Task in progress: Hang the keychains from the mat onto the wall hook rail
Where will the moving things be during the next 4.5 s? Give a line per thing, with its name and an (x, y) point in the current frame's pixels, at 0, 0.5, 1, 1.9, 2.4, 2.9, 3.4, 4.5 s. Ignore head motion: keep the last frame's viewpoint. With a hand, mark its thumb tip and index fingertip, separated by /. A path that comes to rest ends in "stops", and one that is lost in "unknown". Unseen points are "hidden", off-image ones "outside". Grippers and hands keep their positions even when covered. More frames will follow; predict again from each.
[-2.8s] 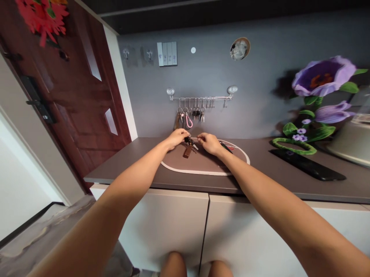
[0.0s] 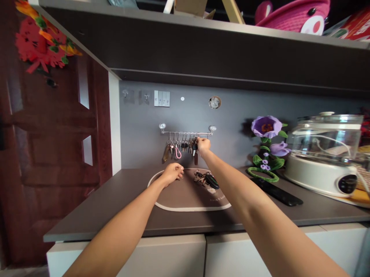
keys with round black fob: (199, 177) (199, 177) (199, 177) (199, 177) (199, 177) (199, 177) (192, 175) (194, 167)
left hand: (184, 168)/(183, 170) (184, 168)/(183, 171) (182, 173)/(182, 177) (196, 175)/(195, 177) (194, 178)/(194, 179) (190, 178)/(189, 181) (189, 172)/(190, 173) (190, 159)/(192, 159)
right hand: (198, 137)/(196, 140) (196, 141)/(195, 144) (196, 145)/(194, 146) (207, 164)/(204, 161) (206, 165)/(202, 163) (205, 168)/(201, 165) (204, 169)/(200, 166) (196, 170)/(196, 168)

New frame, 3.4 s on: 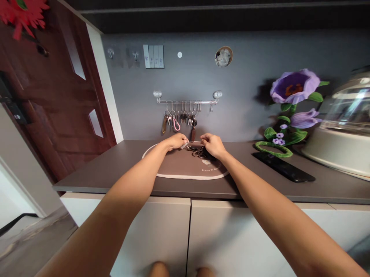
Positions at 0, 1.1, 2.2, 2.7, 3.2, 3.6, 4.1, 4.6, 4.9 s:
keys with round black fob: (190, 146) (190, 137) (193, 139) (201, 138) (202, 122) (198, 120) stops
left hand: (187, 143)/(188, 145) (187, 130)/(189, 129) (189, 136)/(191, 134) (195, 138)/(198, 138) (191, 136)/(192, 140) (191, 136)/(192, 140) (190, 136)/(192, 140) (197, 141)/(198, 141) (200, 146)/(202, 143)
right hand: (203, 141)/(199, 138) (192, 141)/(193, 139) (202, 134)/(202, 137) (207, 128)/(207, 131) (205, 109)/(204, 113) (203, 108)/(200, 113) (202, 112)/(200, 115) (204, 122)/(204, 119) (208, 135)/(208, 133)

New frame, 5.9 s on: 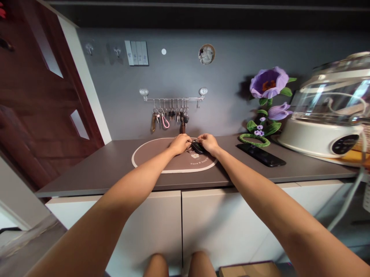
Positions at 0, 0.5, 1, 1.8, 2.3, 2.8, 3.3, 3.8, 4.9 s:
keychain with beige loop and black-green fob: (195, 147) (191, 147) (187, 146) (184, 140) (188, 142) (189, 137) (193, 117) (191, 115) (190, 120)
left hand: (190, 143)/(192, 143) (186, 140)/(187, 142) (183, 134)/(184, 135) (181, 127)/(183, 127) (186, 129)/(188, 129) (186, 126)/(186, 127) (178, 125)/(178, 127) stops
right hand: (200, 140)/(198, 139) (195, 140)/(193, 138) (190, 137)/(189, 139) (191, 134)/(189, 132) (191, 131)/(189, 133) (194, 123)/(194, 128) (196, 103)/(196, 108) (195, 102)/(193, 106) (196, 110)/(193, 111)

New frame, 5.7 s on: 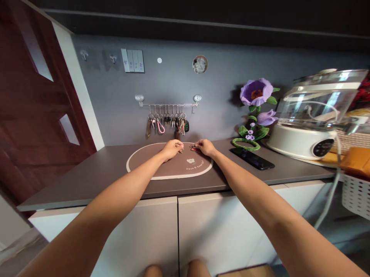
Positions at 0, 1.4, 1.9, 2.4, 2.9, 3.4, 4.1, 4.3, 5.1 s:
small red keychain: (194, 148) (188, 145) (189, 134) (192, 116) stops
left hand: (183, 147)/(184, 147) (183, 147)/(183, 144) (184, 144)/(184, 145) (183, 144)/(184, 146) (183, 145)/(184, 146) (182, 145)/(180, 138) (163, 163)/(150, 135) (163, 166)/(153, 137) (159, 122)/(153, 117)
right hand: (195, 145)/(194, 147) (190, 139)/(190, 141) (191, 128)/(191, 130) (195, 110)/(195, 114) (196, 111)/(195, 113) (198, 119)/(198, 118) (178, 157)/(188, 132) (178, 157)/(186, 133) (191, 115)/(193, 117)

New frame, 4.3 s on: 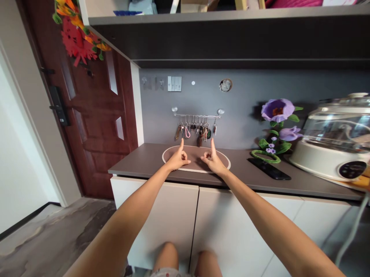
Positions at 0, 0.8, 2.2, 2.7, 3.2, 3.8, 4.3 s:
keychain with brown leather strap: (199, 139) (199, 139) (202, 135) (204, 128) (197, 155) (197, 155) hidden
keychain with beige loop and black-green fob: (206, 133) (206, 133) (205, 128) (205, 120) (208, 154) stops
small red keychain: (214, 130) (214, 129) hidden hidden (217, 142) hidden hidden
keys with olive-brown tag: (179, 132) (181, 128) (191, 128) (192, 120) (176, 150) (172, 151) (172, 151)
keychain with pink loop: (187, 132) (188, 133) (194, 125) (195, 120) (180, 152) stops
bunch of black and silver keys: (194, 128) (194, 128) (200, 127) (201, 119) (201, 153) stops
left hand: (191, 162)/(184, 141) (187, 130)/(182, 125) (191, 119)/(193, 121) (193, 114)/(194, 114) (183, 146)/(181, 144) (178, 139)/(178, 137) (171, 137)/(168, 150)
right hand: (202, 158)/(209, 140) (213, 126)/(215, 128) unknown

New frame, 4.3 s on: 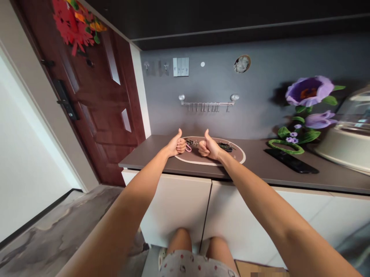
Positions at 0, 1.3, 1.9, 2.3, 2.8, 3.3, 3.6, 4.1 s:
keys with olive-brown tag: (181, 144) (181, 144) (181, 144) (185, 140) (184, 137) (183, 133) (184, 131) (186, 130)
left hand: (180, 129)/(178, 143) (185, 131)/(186, 131) (185, 140)/(185, 142) (183, 137)/(185, 139) (181, 131)/(184, 133) (180, 126)/(183, 128) (181, 124)/(183, 126) (180, 123)/(183, 124)
right hand: (208, 129)/(207, 147) (193, 130)/(192, 127) (191, 137)/(188, 137) (191, 138)/(188, 137) (189, 138)/(188, 136) (189, 135)/(186, 132) (190, 132)/(186, 129) (188, 129)/(188, 130)

